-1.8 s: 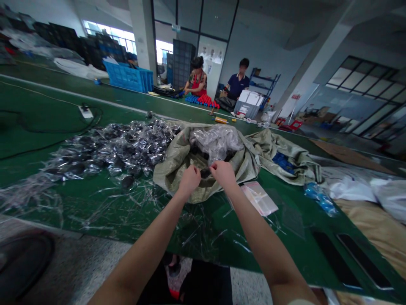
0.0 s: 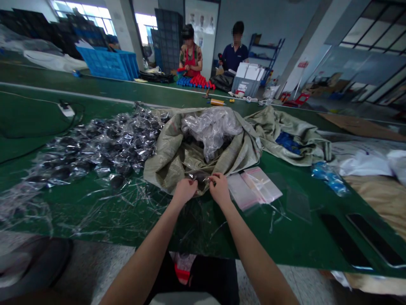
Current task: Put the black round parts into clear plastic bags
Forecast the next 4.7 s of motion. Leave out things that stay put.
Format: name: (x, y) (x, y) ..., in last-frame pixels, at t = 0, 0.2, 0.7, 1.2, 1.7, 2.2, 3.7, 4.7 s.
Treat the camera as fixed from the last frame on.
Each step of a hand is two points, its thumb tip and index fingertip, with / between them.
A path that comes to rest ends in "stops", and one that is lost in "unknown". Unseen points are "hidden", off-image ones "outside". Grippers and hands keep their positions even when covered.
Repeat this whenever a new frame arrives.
black round part: (201, 180) (200, 181) (197, 177) (197, 171) (193, 167) (196, 171) (193, 179) (198, 177)
clear plastic bag: (201, 180) (200, 181) (197, 176) (199, 171) (194, 164) (196, 167) (196, 178) (198, 175)
left hand: (197, 182)/(198, 188) (198, 185)/(200, 191) (197, 179)/(198, 183) (199, 177)/(199, 168) (187, 164)/(189, 165) (191, 158)/(191, 159) (189, 172)/(189, 173) (198, 164)/(200, 161)
right hand: (212, 181)/(208, 177) (211, 179)/(206, 176) (207, 174)/(206, 174) (202, 163)/(201, 164) (205, 163)/(202, 162) (203, 161)/(204, 162) (207, 172)/(209, 172) (201, 169)/(198, 170)

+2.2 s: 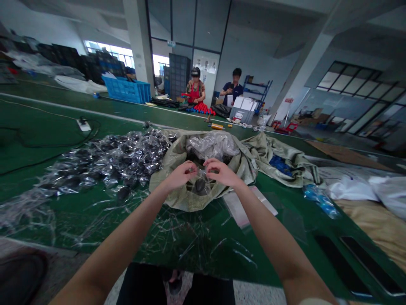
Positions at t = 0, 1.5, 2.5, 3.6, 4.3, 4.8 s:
black round part: (200, 185) (196, 192) (200, 191) (199, 193) (193, 194) (206, 189)
clear plastic bag: (200, 180) (199, 191) (200, 189) (199, 189) (191, 188) (205, 186)
left hand: (197, 173)/(196, 174) (193, 186)/(192, 187) (201, 179)/(202, 176) (200, 181)/(199, 182) (183, 171)/(183, 171) (166, 169)/(166, 174)
right hand: (206, 175)/(208, 176) (208, 186)/(210, 187) (203, 183)/(200, 184) (202, 182)/(198, 183) (194, 182)/(192, 184) (206, 175)/(205, 177)

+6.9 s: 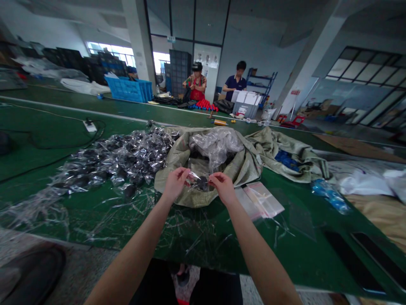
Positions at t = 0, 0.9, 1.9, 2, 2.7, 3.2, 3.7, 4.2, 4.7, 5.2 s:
left hand: (191, 170)/(191, 174) (195, 179)/(195, 179) (196, 183)/(196, 181) (197, 182)/(196, 182) (193, 178)/(193, 181) (196, 178)/(195, 179) (197, 176)/(194, 174) (199, 177)/(196, 180) (200, 179)/(197, 182) (200, 185)/(198, 187)
right hand: (210, 176)/(211, 177) (214, 180)/(212, 182) (216, 177)/(213, 181) (216, 177)/(213, 181) (218, 176)/(213, 182) (217, 175)/(212, 181) (218, 173)/(211, 180) (213, 178)/(215, 172) (215, 177)/(214, 182) (218, 182)/(213, 183)

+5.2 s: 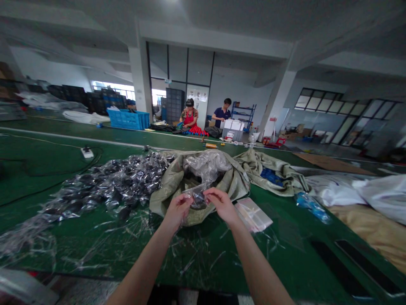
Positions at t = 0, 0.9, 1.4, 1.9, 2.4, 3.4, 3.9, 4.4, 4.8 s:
black round part: (199, 199) (202, 214) (202, 210) (204, 210) hidden hidden hidden hidden hidden
clear plastic bag: (197, 197) (200, 212) (199, 208) (202, 208) hidden hidden hidden hidden hidden
clear plastic bag: hidden hidden hidden hidden (238, 215) (233, 216) (232, 211) (232, 211) (201, 203)
left hand: (193, 198)/(191, 201) (198, 213)/(198, 216) (196, 209)/(192, 215) (196, 209)/(192, 215) unknown
right hand: (207, 194)/(203, 195) (207, 213)/(204, 209) (207, 209)/(205, 207) (209, 209)/(206, 206) (213, 201)/(212, 205) (232, 214)/(234, 212) (236, 217)/(231, 217) (231, 198)/(228, 202) (200, 193)/(197, 199)

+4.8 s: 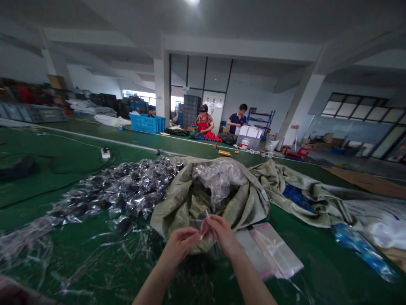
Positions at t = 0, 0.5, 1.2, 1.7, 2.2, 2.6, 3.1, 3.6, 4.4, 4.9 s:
black round part: hidden hidden hidden hidden hidden hidden hidden (202, 202) (210, 194) (212, 199)
clear plastic bag: (208, 236) (203, 221) (213, 214) (215, 216) (216, 216) (222, 209) (217, 205) (195, 209) (203, 204) (209, 204)
left hand: (201, 232)/(202, 236) (198, 225)/(198, 226) (201, 207)/(193, 221) (203, 209)/(202, 220) (208, 209)/(205, 213) (211, 211)/(210, 218) (200, 216)/(202, 220) (185, 223)/(187, 225) (193, 194)/(190, 196) (202, 195)/(200, 199)
right hand: (207, 219)/(203, 226) (207, 213)/(208, 217) (211, 223)/(211, 205) (216, 208)/(215, 210) (213, 210)/(215, 215) (224, 208)/(225, 215) (223, 224)/(226, 228) unknown

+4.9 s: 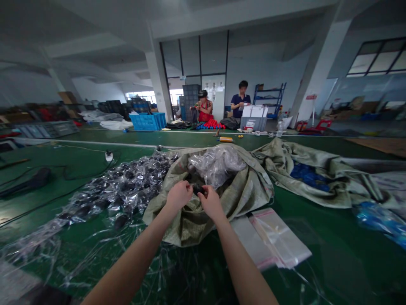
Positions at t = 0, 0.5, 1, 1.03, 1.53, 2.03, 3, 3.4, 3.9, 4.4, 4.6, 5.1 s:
black round part: (199, 190) (202, 192) (189, 191) (188, 190) (181, 191) (175, 195) (180, 209) (178, 212) (178, 208) (180, 202) (184, 201) (185, 204)
clear plastic bag: (194, 196) (195, 198) (191, 196) (190, 195) (185, 193) (180, 196) (186, 204) (183, 206) (185, 200) (180, 199) (183, 198) (188, 200)
left hand: (190, 186)/(189, 190) (194, 189)/(194, 193) (188, 192)/(188, 197) (187, 193)/(187, 197) (178, 191)/(180, 194) (173, 191)/(175, 193) (184, 200)/(183, 200) unknown
right hand: (200, 194)/(201, 188) (201, 195)/(202, 188) (193, 194)/(193, 186) (192, 194)/(193, 185) (189, 184)/(187, 188) (183, 187)/(184, 189) (191, 193)/(191, 194) (187, 195)/(187, 198) (194, 185)/(195, 186) (178, 202)/(182, 199) (181, 197)/(181, 199) (197, 195)/(197, 197)

